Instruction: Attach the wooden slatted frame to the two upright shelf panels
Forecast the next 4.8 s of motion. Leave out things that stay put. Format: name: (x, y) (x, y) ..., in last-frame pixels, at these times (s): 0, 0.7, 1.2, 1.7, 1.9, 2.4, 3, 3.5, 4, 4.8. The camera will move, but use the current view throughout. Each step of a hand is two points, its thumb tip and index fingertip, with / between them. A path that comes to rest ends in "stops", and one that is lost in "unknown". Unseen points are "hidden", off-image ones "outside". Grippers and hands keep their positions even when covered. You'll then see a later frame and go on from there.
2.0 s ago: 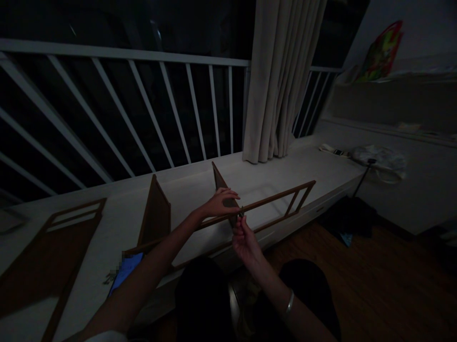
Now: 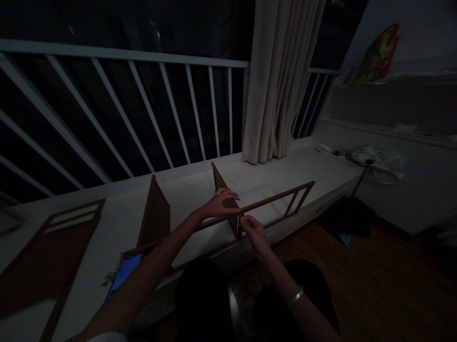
small metal hex key: (240, 222) (250, 217) (247, 218) (245, 218) (239, 222) (242, 219) (239, 219) (234, 221) (241, 220) (247, 219)
right hand: (244, 219)/(241, 221) (247, 219)/(251, 215) (248, 221)/(248, 221) (247, 219)/(245, 217) (246, 220)/(242, 215) (248, 217)/(242, 216) (246, 217)/(241, 221) (242, 220)/(240, 222) (245, 220)/(243, 220) (248, 221)/(249, 219)

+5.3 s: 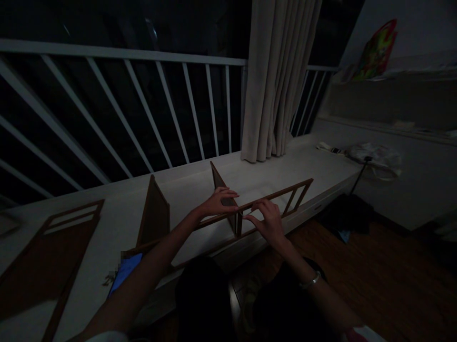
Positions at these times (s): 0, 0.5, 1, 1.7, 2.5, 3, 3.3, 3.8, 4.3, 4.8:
wooden slatted frame with two shelf panels: (231, 212) (230, 211) (230, 212) (231, 212) (232, 214) (232, 205) (228, 196) (227, 188) stops
small metal hex key: (247, 215) (250, 209) (238, 221) (237, 216) (236, 218) (237, 207) (234, 200) (230, 192) stops
left hand: (236, 211)/(240, 198) (236, 211)/(239, 198) (236, 211)/(240, 196) (236, 211)/(240, 196) (235, 213)/(239, 198) (236, 205)/(239, 190) (233, 195)/(235, 183) (231, 187)/(233, 178) stops
right hand: (249, 215)/(253, 211) (247, 218)/(249, 213) (245, 222)/(239, 217) (242, 218)/(237, 215) (240, 220)/(236, 219) (240, 209)/(237, 214) (238, 199)/(235, 204) (237, 192)/(234, 194) stops

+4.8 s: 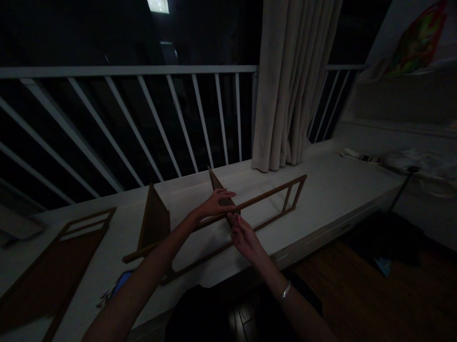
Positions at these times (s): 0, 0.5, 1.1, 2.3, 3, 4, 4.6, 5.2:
small metal hex key: (236, 216) (236, 219) (238, 218) (242, 216) (246, 209) (236, 217) stops
right hand: (239, 217)/(236, 215) (242, 215)/(237, 218) (242, 218)/(239, 220) (244, 217)/(255, 207) (245, 216)/(245, 214) (242, 217)/(240, 215) (240, 218)/(243, 212) (242, 216)/(240, 219)

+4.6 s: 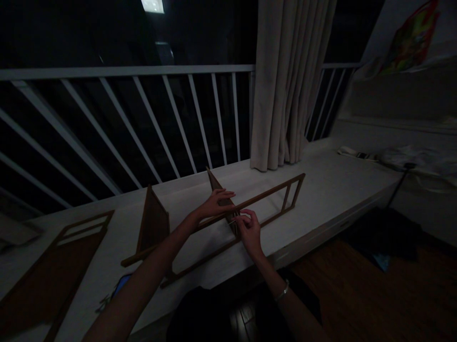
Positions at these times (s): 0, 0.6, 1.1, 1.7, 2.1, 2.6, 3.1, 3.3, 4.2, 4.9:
right hand: (239, 218)/(242, 212) (241, 216)/(239, 219) (240, 218)/(236, 222) (244, 219)/(241, 220) (244, 219)/(242, 217) (242, 221)/(239, 218) (244, 221)/(240, 215) (244, 220)/(242, 216) (243, 219)/(244, 214) (240, 221)/(237, 216)

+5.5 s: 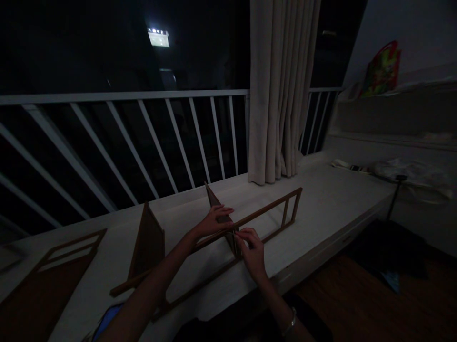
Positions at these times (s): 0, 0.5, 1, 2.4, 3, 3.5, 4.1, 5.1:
right hand: (239, 238)/(236, 236) (244, 234)/(245, 229) (244, 237)/(241, 231) (241, 238)/(241, 235) (240, 240)/(237, 236) (241, 243)/(236, 234) (240, 239)/(236, 235) (245, 236)/(244, 233)

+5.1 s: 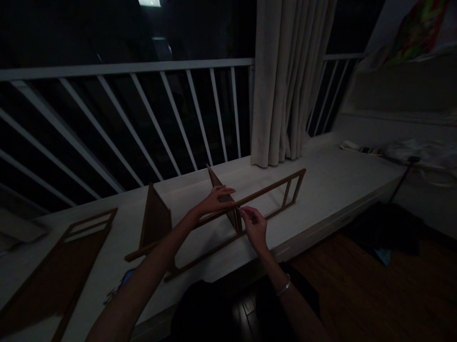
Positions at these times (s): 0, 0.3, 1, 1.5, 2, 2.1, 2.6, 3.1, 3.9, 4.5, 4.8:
small metal hex key: (242, 210) (242, 210) (241, 212) (234, 215) (236, 213) (236, 215) (238, 210) (240, 210) (242, 211) (240, 212) (236, 216)

